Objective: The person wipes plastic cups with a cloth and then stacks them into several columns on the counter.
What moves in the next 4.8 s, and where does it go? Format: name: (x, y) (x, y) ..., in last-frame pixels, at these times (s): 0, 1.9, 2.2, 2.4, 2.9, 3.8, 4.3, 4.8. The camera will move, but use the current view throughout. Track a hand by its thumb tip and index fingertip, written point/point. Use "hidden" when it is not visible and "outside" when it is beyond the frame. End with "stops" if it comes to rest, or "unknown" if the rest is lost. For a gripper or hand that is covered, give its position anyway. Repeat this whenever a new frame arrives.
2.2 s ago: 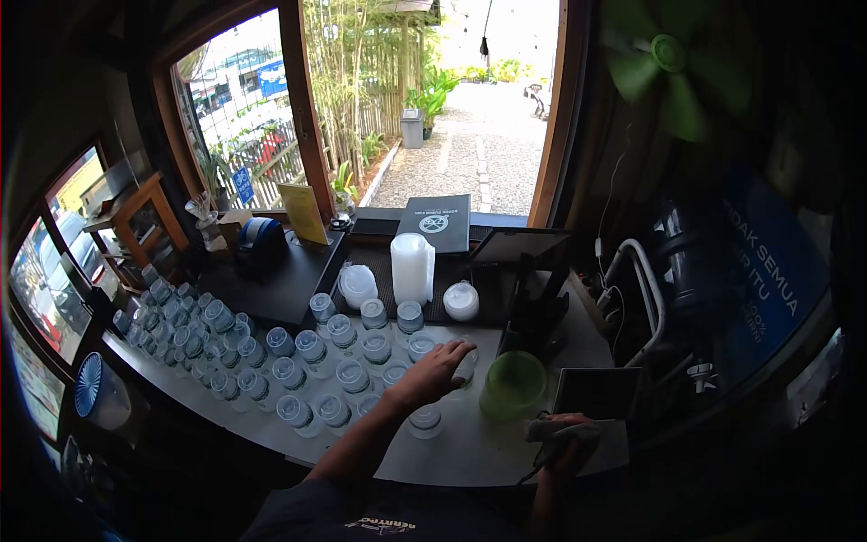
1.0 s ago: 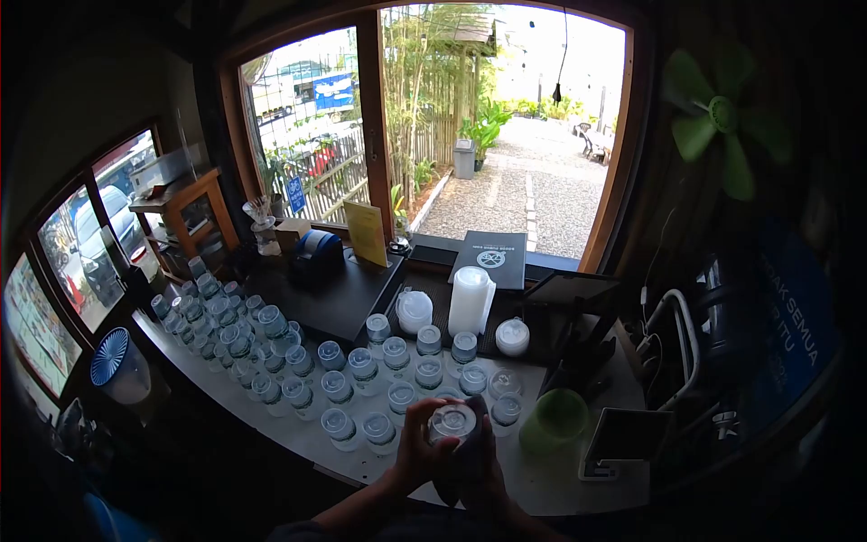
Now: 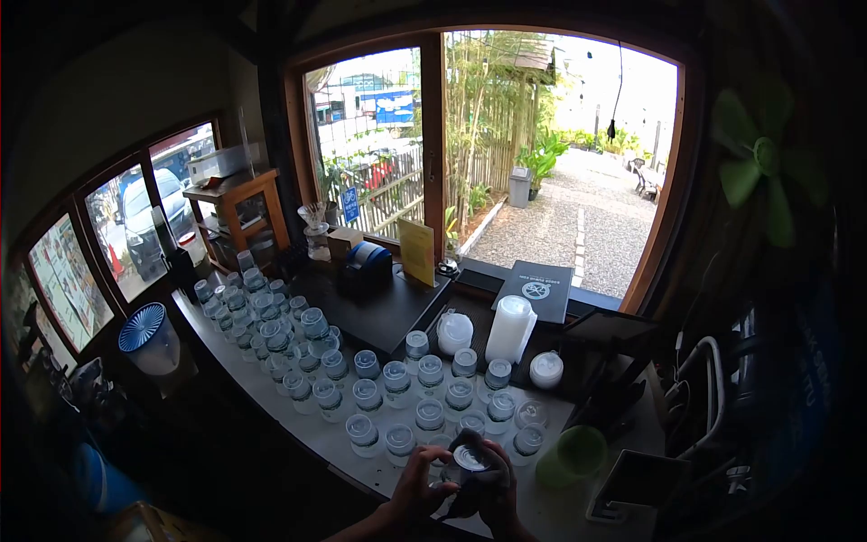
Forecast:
dark grey cloth: (474, 481) (477, 457) (471, 464) (465, 465) (428, 476) (539, 478) (602, 493) (591, 491)
clear plastic cup with green print: (469, 461) (452, 451) (460, 448) (443, 439) (423, 428) (491, 500) (510, 490) (510, 490)
left hand: (464, 488)/(445, 448) (436, 471)/(437, 440) (448, 477)/(436, 440) (443, 471)/(427, 430) (414, 456)/(407, 420) (473, 526)/(493, 484) (511, 507)/(511, 468) (531, 483)/(536, 456)
right hand: (473, 478)/(484, 444) (483, 469)/(478, 439) (471, 469)/(474, 437) (451, 477)/(473, 438) (440, 484)/(461, 443) (544, 461)/(543, 453) (622, 478)/(619, 470) (624, 489)/(616, 467)

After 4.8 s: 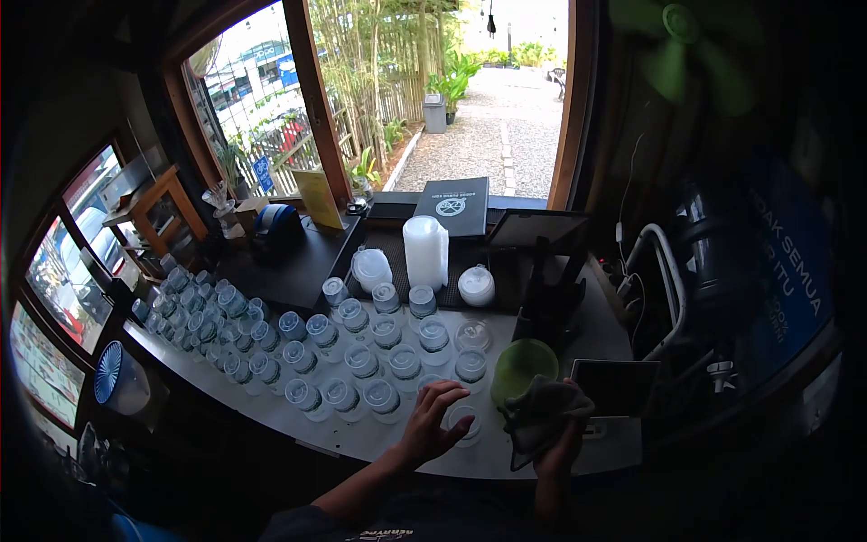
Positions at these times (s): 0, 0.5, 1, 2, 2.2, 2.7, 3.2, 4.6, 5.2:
dark grey cloth: (545, 415) (553, 397) (498, 392) (425, 401) (398, 395) (297, 428) (274, 436) (512, 387) (522, 387)
clear plastic cup with green print: (470, 367) (475, 349) (470, 398) (402, 384) (392, 413) (294, 412) (277, 438) (393, 415) (457, 428)
left hand: (474, 417)/(467, 385) (480, 367)/(478, 328) (475, 428)/(470, 373) (413, 433)/(380, 387) (382, 455)/(367, 404) (284, 453)/(265, 412) (256, 466)/(266, 441) (392, 448)/(379, 399) (430, 458)/(413, 403)
right hand: (581, 409)/(568, 382) (585, 399)/(579, 368) (491, 395)/(491, 349) (397, 415)/(418, 382) (392, 397)/(388, 363) (266, 435)/(283, 389) (242, 448)/(263, 416) (501, 397)/(509, 369) (435, 453)/(464, 405)

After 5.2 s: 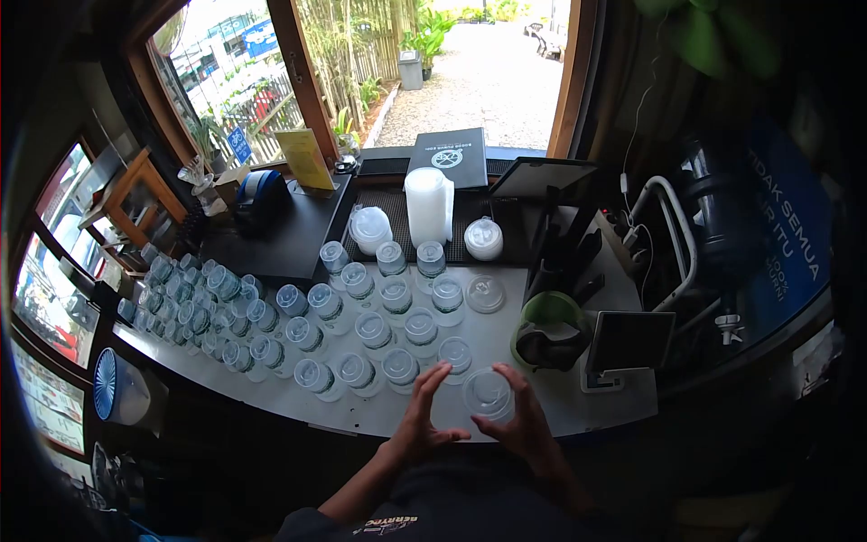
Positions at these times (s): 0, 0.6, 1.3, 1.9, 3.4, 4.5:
clear plastic cup with green print: (488, 400) (491, 396) (468, 373) (420, 332) (377, 391) (449, 299)
clear plastic cup with green print: (488, 393) (495, 392) (468, 369) (420, 328) (380, 390) (452, 295)
clear plastic cup with green print: (454, 356) (454, 356) (468, 378) (421, 335) (380, 391) (452, 303)
clear plastic cup with green print: (420, 328) (420, 328) (420, 328) (422, 339) (376, 392) (450, 305)
clear plastic cup with green print: (400, 367) (400, 367) (400, 367) (405, 388) (275, 372) (344, 321)
clear plastic cup with green print: (356, 371) (356, 371) (356, 371) (356, 371) (293, 373) (355, 320)
clear plastic cup with green print: (316, 377) (316, 377) (316, 377) (316, 377) (295, 368) (358, 316)
clear plastic cup with green print: (373, 331) (373, 331) (373, 331) (373, 331) (373, 331) (363, 311)
left hand: (472, 430)/(447, 373) (431, 378)/(416, 344) (418, 403)/(382, 374) (424, 409)/(390, 381) (307, 396)/(273, 355) (372, 342)/(346, 299)
right hand: (472, 423)/(500, 369) (475, 416)/(504, 377) (452, 392)/(477, 352) (414, 357)/(430, 316) (356, 404)/(386, 378) (428, 319)/(463, 292)

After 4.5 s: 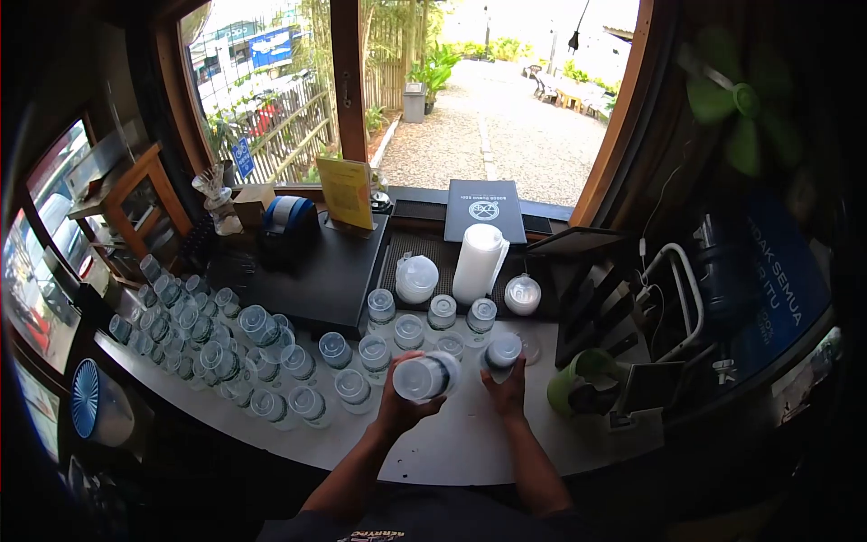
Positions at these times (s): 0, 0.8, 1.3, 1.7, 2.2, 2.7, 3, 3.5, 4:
clear plastic cup with green print: (503, 354) (511, 298) (496, 356) (533, 385) (466, 314) (453, 360) (481, 363) (383, 359) (415, 385)
clear plastic cup with green print: (504, 350) (513, 294) (497, 353) (537, 383) (472, 312) (454, 355) (486, 360) (383, 355) (416, 381)
clear plastic cup with green print: (501, 356) (506, 301) (494, 359) (528, 386) (459, 317) (452, 363) (476, 364) (384, 362) (416, 388)
clear plastic cup with green print: (500, 359) (501, 304) (492, 362) (524, 387) (452, 318) (451, 366) (472, 366) (385, 365) (416, 391)
clear plastic cup with green print: (499, 363) (497, 307) (491, 365) (520, 387) (446, 320) (449, 370) (467, 367) (386, 368) (416, 394)
clear plastic cup with green print: (481, 316) (491, 312) (489, 368) (515, 388) (437, 323) (449, 373) (464, 370) (388, 370) (416, 395)
clear plastic cup with green print: (408, 333) (408, 333) (408, 333) (408, 333) (408, 333) (446, 376) (455, 371) (384, 373) (413, 397)
clear plastic cup with green print: (374, 354) (374, 354) (374, 354) (374, 354) (374, 354) (374, 354) (374, 354) (383, 377) (411, 398)
clear plastic cup with green print: (417, 379) (451, 387) (436, 308) (475, 313) (426, 433) (330, 384) (364, 403) (330, 432) (405, 401)
clear plastic cup with green print: (423, 377) (445, 392) (433, 313) (470, 318) (425, 437) (340, 384) (368, 406) (343, 430) (409, 403)
clear plastic cup with green print: (429, 374) (447, 394) (438, 314) (471, 322) (426, 438) (340, 385) (368, 408) (347, 428) (407, 404)
clear plastic cup with green print: (438, 370) (446, 397) (441, 315) (470, 326) (426, 439) (344, 386) (367, 411) (351, 426) hidden
clear plastic cup with green print: (450, 348) (445, 400) (442, 317) (470, 330) (426, 441) (348, 386) (369, 414) (357, 424) hidden
clear plastic cup with green print: (442, 312) (442, 312) (456, 325) (467, 335) (426, 442) (354, 387) (371, 417) (364, 423) hidden
clear plastic cup with green print: (352, 389) (352, 389) (352, 389) (352, 389) (352, 389) (363, 408) (369, 420) (363, 421) hidden
left hand: (443, 399)/(419, 357) (459, 410)/(443, 375) (455, 337)/(427, 299) (483, 341)/(461, 313) (440, 448)/(413, 419) (367, 401)/(323, 373) (388, 421)/(356, 395) (373, 445)/(332, 411) (420, 410)/(398, 369)
right hand: (481, 373)/(514, 347) (487, 321)/(518, 294) (476, 376)/(507, 347) (506, 405)/(533, 378) (433, 347)/(465, 305) (437, 386)/(464, 352) (448, 386)/(486, 353) (375, 385)/(393, 348) (404, 427)/(436, 378)

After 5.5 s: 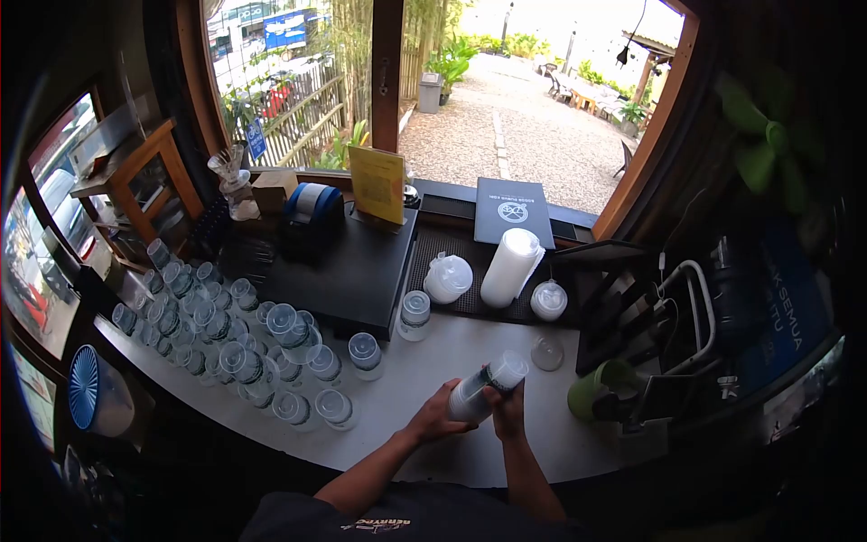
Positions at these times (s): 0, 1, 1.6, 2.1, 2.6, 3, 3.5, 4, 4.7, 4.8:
clear plastic cup with green print: (503, 374) (527, 360) (517, 354) stops
clear plastic cup with green print: (507, 370) (531, 358) (520, 350) stops
clear plastic cup with green print: (488, 386) (469, 402) (455, 396) (477, 393) (460, 389) (500, 381) (532, 390) (525, 394) stops
clear plastic cup with green print: (484, 390) (464, 406) (452, 400) (472, 396) (457, 393) (493, 387) (528, 393) (521, 396) stops
clear plastic cup with green print: (480, 393) (460, 409) (448, 405) (468, 401) (454, 398) (462, 410) (438, 414) (447, 419) (425, 409) (437, 403)
clear plastic cup with green print: (477, 396) (457, 412) (445, 409) (463, 404) (451, 401) (457, 414) (434, 419) (441, 424) (420, 414) (430, 409)
clear plastic cup with green print: (474, 398) (453, 415) (442, 413) (459, 408) (448, 405) (452, 418) (430, 423) (435, 428) (411, 423) (414, 424)
clear plastic cup with green print: (471, 400) (450, 417) (439, 415) (455, 412) (445, 408) (448, 421) (427, 426) (432, 432) (408, 428) (410, 429)
clear plastic cup with green print: (469, 402) (446, 420) (437, 418) (450, 415) (441, 412) (445, 425) (423, 430) (425, 437) (402, 434) (402, 436)
clear plastic cup with green print: (466, 404) (443, 423) (434, 421) (446, 419) (438, 416) (441, 428) (419, 433) (420, 441) (397, 439) (397, 441)
clear plastic cup with green print: (463, 406) (439, 425) (431, 424) (443, 421) (433, 419) (438, 430) (416, 435) (416, 445) (392, 445) (392, 447)
left hand: (473, 427)/(461, 381) (445, 438)/(437, 414) (432, 443)/(426, 412) (448, 439)/(441, 415) (433, 435)/(429, 410) (438, 444)/(438, 418) (407, 450)/(414, 426) (411, 454)/(422, 425) (391, 459)/(392, 414) (390, 459)/(393, 417)
right hand: (484, 391)/(503, 366) (502, 379)/(544, 356) (481, 415)/(520, 376) (452, 435)/(480, 388) (436, 439)/(470, 386) (472, 420)/(521, 378) (499, 410)/(552, 395) (423, 460)/(451, 417) (400, 458)/(426, 411) (406, 452)/(431, 407)

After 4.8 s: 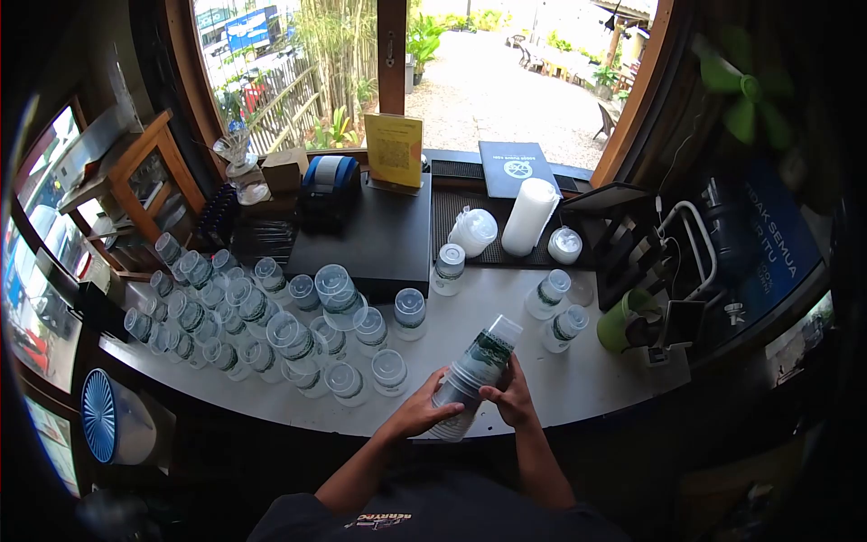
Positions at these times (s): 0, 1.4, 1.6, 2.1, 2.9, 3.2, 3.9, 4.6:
clear plastic cup with green print: (497, 340) (507, 305) stops
clear plastic cup with green print: (492, 348) (504, 309) stops
clear plastic cup with green print: (478, 366) (468, 363) (478, 371) (468, 365) (474, 354) (496, 351) (534, 344) (534, 344)
clear plastic cup with green print: (474, 373) (465, 370) (474, 378) (464, 373) (470, 364) (489, 359) (530, 349) (530, 349)
clear plastic cup with green print: (469, 381) (462, 379) (470, 387) (457, 386) (455, 392) (463, 388) (465, 377) (479, 361)
clear plastic cup with green print: (465, 388) (460, 386) (466, 393) (453, 394) (452, 399) (459, 394) (463, 385) (475, 372)
clear plastic cup with green print: (461, 394) (457, 393) (461, 401) (449, 403) (448, 407) (454, 402) (460, 396) (462, 401)
left hand: (464, 406)/(451, 367) (448, 402)/(445, 386) (453, 402)/(449, 383) (432, 403)/(436, 375) (452, 418)/(447, 380) (458, 418)/(445, 376) (445, 411)/(458, 388) (469, 429)/(453, 370)
right hand: (480, 392)/(490, 348) (474, 400)/(483, 357) (464, 420)/(477, 370) (457, 421)/(470, 369) (480, 398)/(490, 354) (485, 387)/(505, 356) (509, 381)/(540, 358) (476, 413)/(492, 367)

